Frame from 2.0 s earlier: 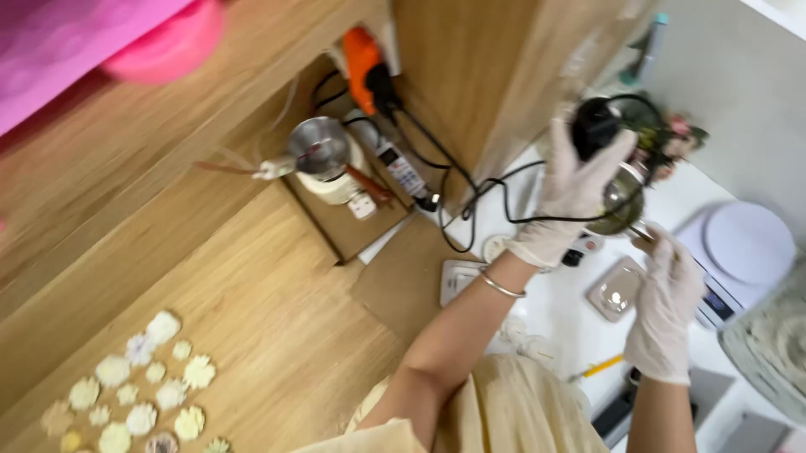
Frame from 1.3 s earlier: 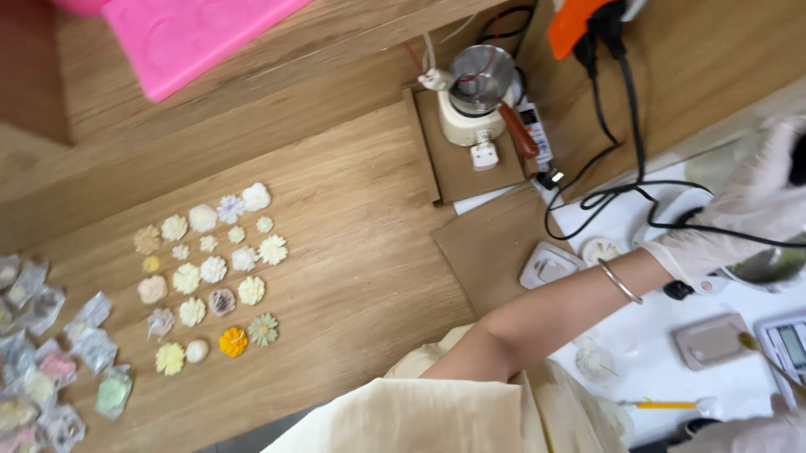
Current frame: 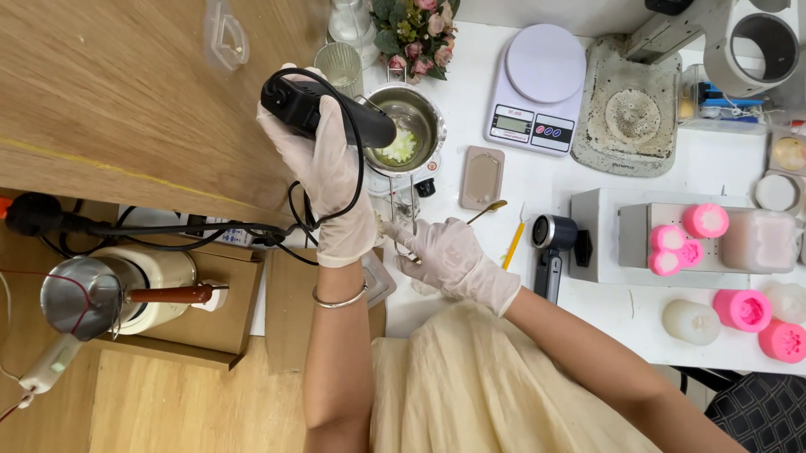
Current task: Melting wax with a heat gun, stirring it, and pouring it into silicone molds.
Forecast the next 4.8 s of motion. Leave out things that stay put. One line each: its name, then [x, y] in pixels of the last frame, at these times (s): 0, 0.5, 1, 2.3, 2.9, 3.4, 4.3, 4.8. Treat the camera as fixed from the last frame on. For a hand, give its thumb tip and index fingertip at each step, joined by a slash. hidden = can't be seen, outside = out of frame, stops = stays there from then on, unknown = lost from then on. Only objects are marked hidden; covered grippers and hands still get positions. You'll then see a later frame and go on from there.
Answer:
black heat gun: [330, 113] [331, 117] [322, 117] [321, 118] [321, 116] [324, 116] [329, 115] [363, 87]
small gold spoon: [477, 215] [504, 122] [416, 139] [420, 128] [417, 134] [425, 139] [450, 104] [477, 105]
left hand: [330, 105]/[287, 74] [333, 108]/[293, 82] [324, 109]/[284, 84] [317, 110]/[277, 89] [315, 110]/[273, 85] [317, 108]/[276, 87] [326, 104]/[291, 84] [366, 72]/[337, 53]
right hand: [405, 261]/[388, 219] [513, 88]/[483, 80] [421, 141]/[413, 139] [429, 137]/[421, 131] [423, 145]/[418, 142] [430, 147]/[424, 146] [455, 108]/[448, 102] [484, 104]/[475, 104]

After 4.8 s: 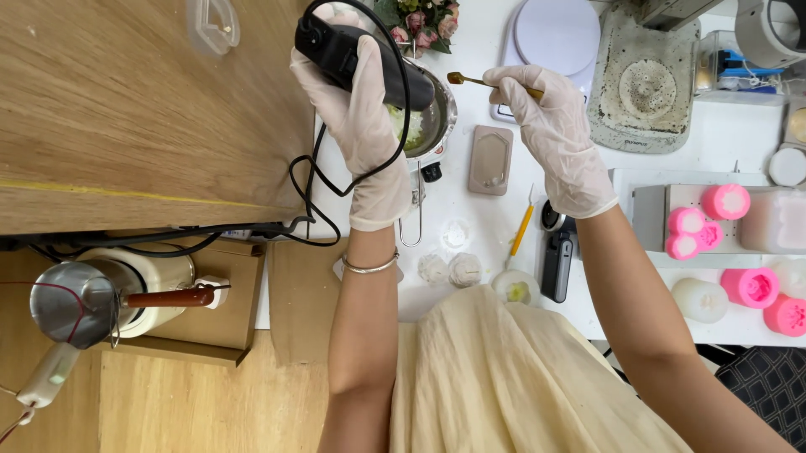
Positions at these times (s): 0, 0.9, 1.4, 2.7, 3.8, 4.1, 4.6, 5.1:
black heat gun: [365, 65] [368, 56] [373, 56] [383, 61] [374, 78] [375, 77] [374, 83] [368, 86]
small gold spoon: [491, 84] [501, 88] [505, 87] [501, 79] [498, 111] [498, 121] [496, 133] [493, 122]
left hand: [369, 48]/[335, 24] [359, 40]/[332, 20] [367, 40]/[339, 19] [373, 47]/[337, 17] [358, 69]/[318, 36] [360, 70]/[322, 40] [363, 74]/[315, 42] [354, 79]/[313, 50]
right hand: [499, 83]/[488, 82] [514, 88]/[503, 87] [518, 85]/[508, 84] [516, 79]/[502, 77] [524, 101]/[501, 110] [525, 121]/[504, 120] [517, 143]/[502, 134] [506, 124]/[491, 117]

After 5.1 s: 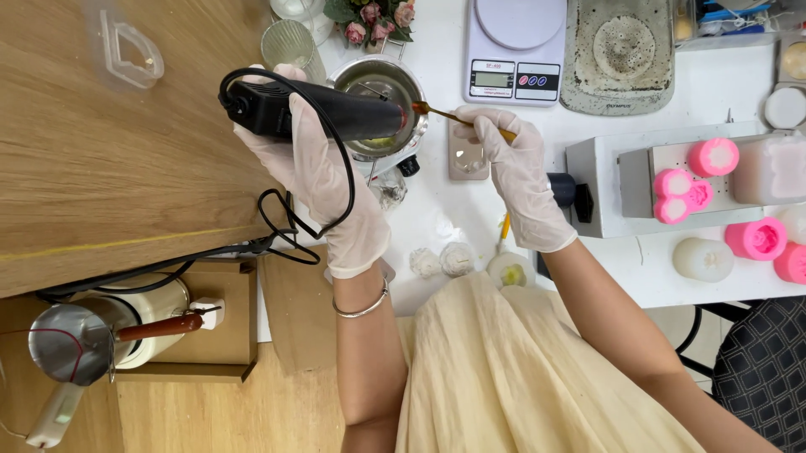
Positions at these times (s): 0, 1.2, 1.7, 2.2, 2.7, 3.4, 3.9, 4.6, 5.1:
black heat gun: [319, 111] [270, 125] [274, 129] [278, 131] [281, 142] [274, 141] [264, 143] [268, 146] [275, 142]
small gold spoon: [462, 121] [396, 112] [395, 110] [419, 103] [424, 122] [405, 117] [386, 122] stops
left hand: [302, 108]/[256, 83] [252, 118]/[205, 101] [261, 122]/[206, 103] [265, 122]/[221, 101] [284, 130]/[246, 116] [278, 129]/[239, 117] [265, 134]/[227, 121] [263, 138]/[217, 121] [272, 136]/[225, 118]
right hand: [474, 122]/[460, 115] [397, 114]/[395, 112] [402, 114]/[399, 116] [418, 94]/[429, 93] [430, 88]/[429, 101] [414, 86]/[416, 97] [392, 108]/[396, 112] [393, 113]/[397, 122] [389, 109]/[400, 114]

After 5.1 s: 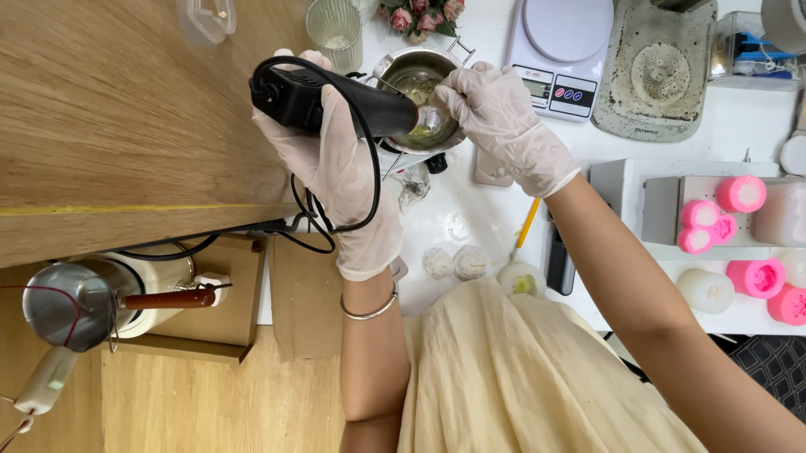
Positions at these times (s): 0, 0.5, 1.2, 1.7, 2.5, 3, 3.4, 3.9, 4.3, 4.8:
black heat gun: [336, 104] [333, 104] [347, 93] [360, 80] [363, 78] [359, 81] [337, 87] [325, 88] [317, 93] [315, 100]
small gold spoon: [433, 102] [437, 99] [500, 82] [523, 84] [520, 92] [521, 125] [524, 125] [453, 107] stops
left hand: [336, 97]/[288, 70] [331, 97]/[283, 69] [372, 87]/[322, 63] [389, 78]/[339, 47] [397, 78]/[344, 46] [369, 77]/[323, 53] [343, 84]/[298, 52] [323, 86]/[273, 55] [315, 89]/[265, 62] [306, 95]/[258, 70]
right hand: [440, 92]/[449, 100] [443, 94]/[448, 102] [521, 68]/[514, 89] [560, 72]/[546, 89] [558, 81]/[545, 100] [555, 110]/[544, 133] [555, 121]/[546, 136] [465, 115]/[458, 106] [469, 110]/[462, 108] [460, 106]/[452, 107]

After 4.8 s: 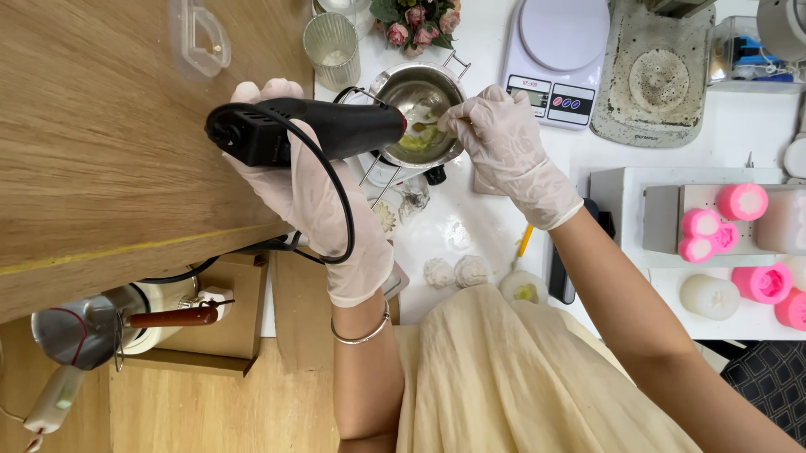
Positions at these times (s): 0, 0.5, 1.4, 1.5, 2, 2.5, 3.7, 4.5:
black heat gun: [307, 130] [323, 110] [342, 100] [350, 95] [370, 79] [371, 80] [342, 117] [320, 114]
small gold spoon: [446, 122] [444, 119] [489, 153] [475, 169] [427, 196] [427, 198] [500, 133] [435, 118]
left hand: [298, 127]/[252, 104] [319, 111]/[268, 81] [322, 91]/[277, 59] [335, 75]/[292, 41] [358, 62]/[314, 15] [364, 82]/[324, 38] [339, 104]/[287, 57] [324, 122]/[299, 82]
right hand: [454, 121]/[446, 122] [452, 121]/[444, 124] [501, 186]/[488, 168] [493, 206]/[468, 184] [368, 248]/[352, 221] [372, 231]/[357, 214] [515, 113]/[487, 97] [443, 124]/[440, 114]

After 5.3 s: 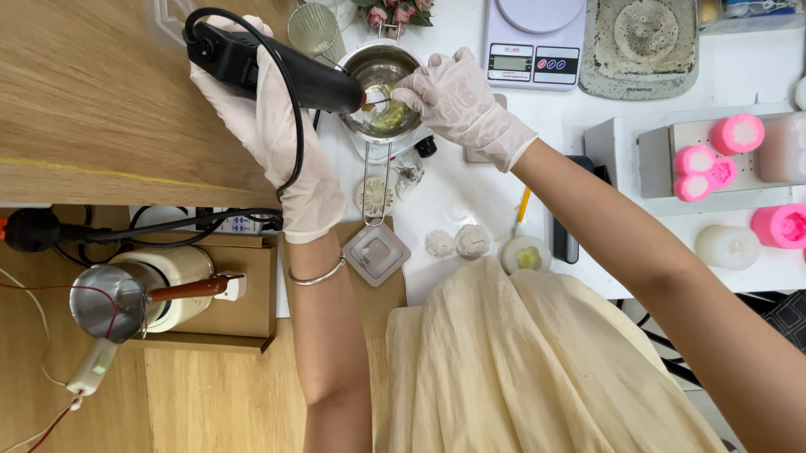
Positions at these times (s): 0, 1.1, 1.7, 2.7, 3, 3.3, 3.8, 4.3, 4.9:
black heat gun: [278, 74] [290, 71] [292, 75] [305, 64] [304, 60] [308, 61] stops
small gold spoon: [397, 98] [412, 98] [438, 72] [458, 81] [457, 84] stops
left hand: [286, 80]/[262, 46] [290, 150]/[267, 131] [280, 141]/[251, 122] [286, 65]/[247, 25] [275, 56]/[235, 24] [279, 50]/[248, 22] [289, 45]/[259, 17] [296, 47]/[268, 21] [296, 49]/[266, 21]
right hand: [404, 102]/[402, 97] [413, 91]/[445, 94] [438, 63]/[465, 74] [459, 73]/[482, 85] [458, 76]/[483, 90] stops

